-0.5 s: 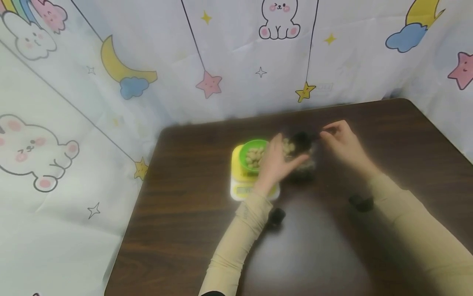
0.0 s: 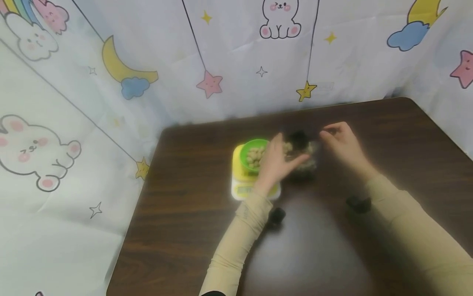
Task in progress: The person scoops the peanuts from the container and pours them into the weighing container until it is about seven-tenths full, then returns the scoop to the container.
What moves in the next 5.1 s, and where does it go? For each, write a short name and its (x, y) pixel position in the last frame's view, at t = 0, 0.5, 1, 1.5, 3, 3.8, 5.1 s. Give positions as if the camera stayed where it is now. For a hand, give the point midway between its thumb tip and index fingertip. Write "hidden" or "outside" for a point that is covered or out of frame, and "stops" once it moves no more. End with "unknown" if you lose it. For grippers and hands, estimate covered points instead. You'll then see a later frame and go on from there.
black scoop: (302, 139) (302, 140) (304, 139) (301, 139) (303, 143) (312, 141) (310, 130)
scoopful of peanuts: hidden hidden hidden hidden (288, 150) (291, 144) (291, 134)
right hand: (326, 131) (322, 132) (326, 129) (319, 130) (325, 129) (337, 132) (337, 123)

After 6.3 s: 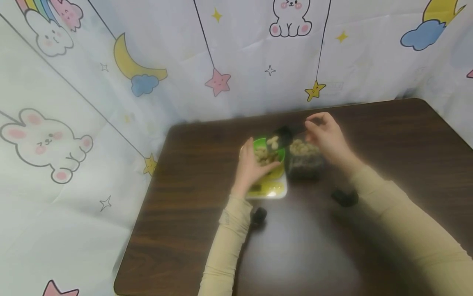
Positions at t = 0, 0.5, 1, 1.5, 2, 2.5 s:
black scoop: (287, 136) (283, 138) (289, 133) (312, 122) (316, 131) (309, 138)
left hand: (266, 149) (267, 150) (273, 144) (289, 139) (300, 143) (304, 144)
right hand: (309, 120) (305, 121) (315, 115) (340, 109) (341, 119) (334, 128)

